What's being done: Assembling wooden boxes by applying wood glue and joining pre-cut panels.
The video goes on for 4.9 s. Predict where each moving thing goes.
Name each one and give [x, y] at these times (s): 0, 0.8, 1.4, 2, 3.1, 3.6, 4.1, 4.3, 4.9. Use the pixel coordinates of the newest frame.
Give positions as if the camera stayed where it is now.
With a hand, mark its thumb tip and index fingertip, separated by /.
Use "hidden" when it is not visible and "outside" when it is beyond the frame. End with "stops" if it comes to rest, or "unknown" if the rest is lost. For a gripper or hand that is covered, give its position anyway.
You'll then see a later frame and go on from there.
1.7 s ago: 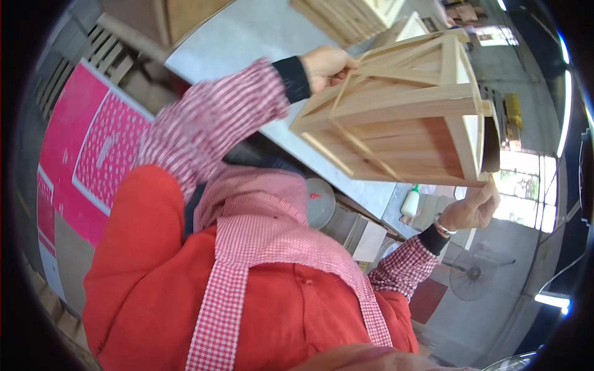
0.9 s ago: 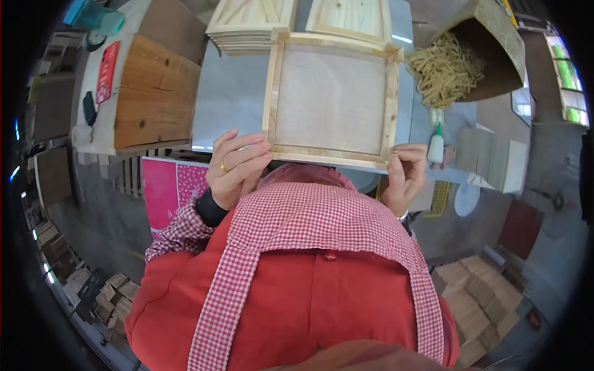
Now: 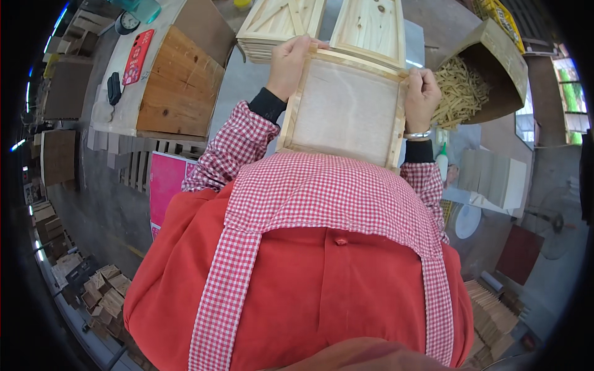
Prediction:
assembled wooden box: [345, 109] [327, 109] [324, 102] [304, 101] [296, 115] [338, 134] [335, 118] [325, 110] [287, 96]
pink cloth rag: [452, 174] [452, 174] [452, 174] hidden [389, 79] [407, 129] [416, 166] [425, 190] [457, 173]
left hand: [306, 38]/[324, 47] [238, 99]/[256, 96] [306, 29]/[320, 40] [282, 27]/[287, 28] [270, 22]/[275, 25] outside/[405, 0] [266, 101]/[279, 99] [267, 104]/[276, 97] [235, 72]/[243, 70]
right hand: [413, 70]/[408, 78] [411, 85]/[407, 94] [400, 73]/[398, 80] [449, 154]/[453, 149] [384, 78]/[381, 70] [370, 14]/outside [424, 163]/[424, 169] [433, 188]/[434, 192] [427, 163]/[422, 168]

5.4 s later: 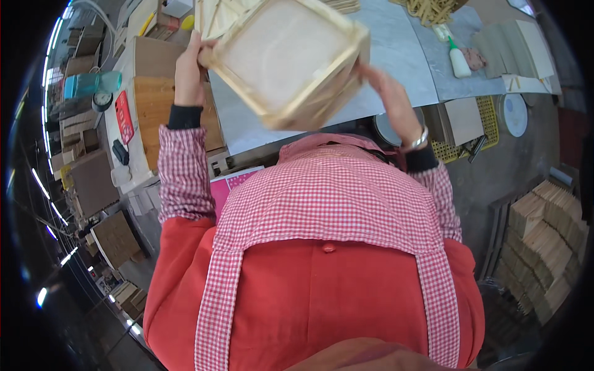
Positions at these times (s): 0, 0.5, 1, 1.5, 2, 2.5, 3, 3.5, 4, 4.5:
assembled wooden box: [286, 60] [306, 65] [268, 77] [262, 94] [264, 94] [266, 87] [268, 86] [267, 76] [270, 53] [270, 53]
pink cloth rag: [474, 58] [474, 58] [474, 58] [465, 44] [360, 49] [475, 68] stops
tan rubber band: hidden hidden hidden hidden hidden hidden hidden hidden [271, 62] [265, 27]
left hand: [197, 34]/[217, 35] [235, 48]/[241, 40] [201, 80]/[206, 74] [187, 95]/[200, 90] [187, 94]/[201, 87] [193, 86]/[208, 80] [194, 88]/[209, 80] [195, 82]/[192, 73] [250, 66]/[230, 52] [207, 70]/[199, 73]
right hand: [381, 77]/[361, 68] [349, 29]/[346, 22] [423, 24]/[426, 17] [463, 50]/[467, 47] [367, 61]/[364, 55] [475, 77]/[477, 75] [438, 24]/[445, 27] outside [301, 59]/[304, 46] [347, 10]/[363, 3]

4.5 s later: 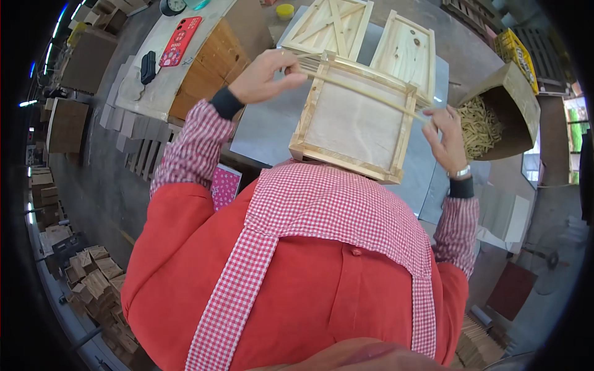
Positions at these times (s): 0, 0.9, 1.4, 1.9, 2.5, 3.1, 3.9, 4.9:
assembled wooden box: [355, 121] [354, 131] [352, 133] [355, 130] [355, 123] [380, 142] [374, 133] [419, 153]
tan rubber band: [367, 94] [421, 128] [439, 130] hidden hidden hidden hidden hidden
left hand: [298, 81]/[288, 76] [296, 143]/[297, 121] [369, 169]/[375, 150] [378, 163]/[379, 147] [301, 39]/[322, 46] [367, 100]/[369, 96] [354, 88]/[355, 82] [369, 118]/[381, 131]
right hand: [422, 129]/[434, 132] [396, 177]/[406, 173] [442, 140]/[447, 143] [391, 201]/[393, 197] [377, 178]/[378, 171] [438, 146]/[441, 132] [432, 133]/[428, 132] [420, 203]/[436, 195]

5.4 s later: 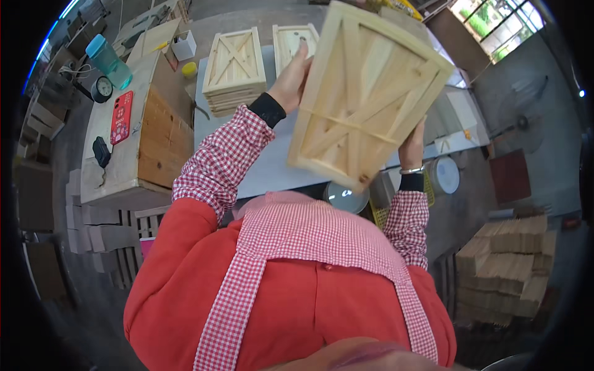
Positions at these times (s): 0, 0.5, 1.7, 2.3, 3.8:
assembled wooden box: [365, 95] [327, 92] [323, 95] [286, 112] [310, 130]
left hand: [310, 48]/[336, 60] [268, 78]/[285, 80] [253, 126]/[253, 117] [251, 100]/[244, 101] [270, 93]/[275, 82]
right hand: [419, 116]/[410, 104] [365, 121]/[360, 114] [365, 131]/[360, 118] [335, 137]/[331, 138] [370, 106]/[353, 101]

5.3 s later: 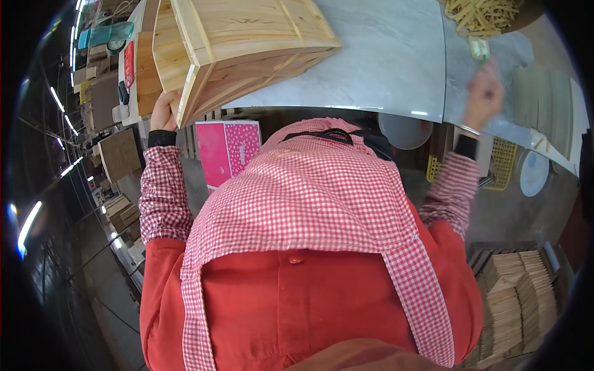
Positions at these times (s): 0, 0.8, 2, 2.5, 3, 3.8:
assembled wooden box: [237, 51] [234, 49] [266, 63] [300, 51] [307, 41] [343, 37]
pink cloth rag: [484, 76] [333, 50] [511, 83] hidden hidden [509, 91]
left hand: [176, 94]/[181, 79] [176, 92]/[182, 79] [217, 60]/[228, 50] [177, 42]/[185, 30] outside outside
right hand: [480, 74]/[483, 70] [337, 34]/[336, 37] [501, 75]/[509, 76] outside [375, 12]/outside [421, 11]/[426, 3]

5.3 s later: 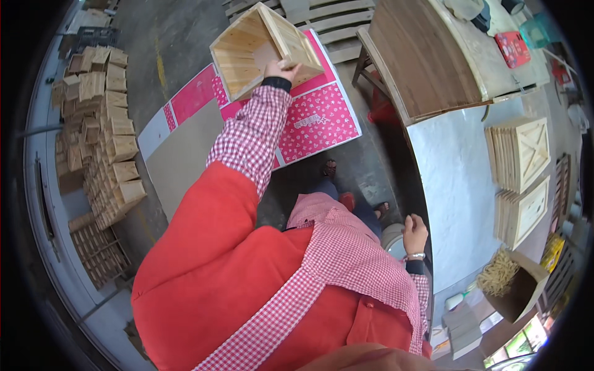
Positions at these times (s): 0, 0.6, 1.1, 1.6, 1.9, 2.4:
assembled wooden box: [263, 51] [274, 26] [397, 92] hidden hidden hidden
left hand: [278, 59]/[287, 55] [286, 38]/[283, 33] [384, 170]/[393, 166] [516, 245]/[521, 251] [507, 244]/[511, 249] [511, 210]/[520, 220]
right hand: [409, 217]/[412, 214] [387, 253]/[387, 253] [340, 227]/[340, 227] [376, 219]/[378, 216] [396, 217]/[399, 215] [435, 312]/[437, 312]

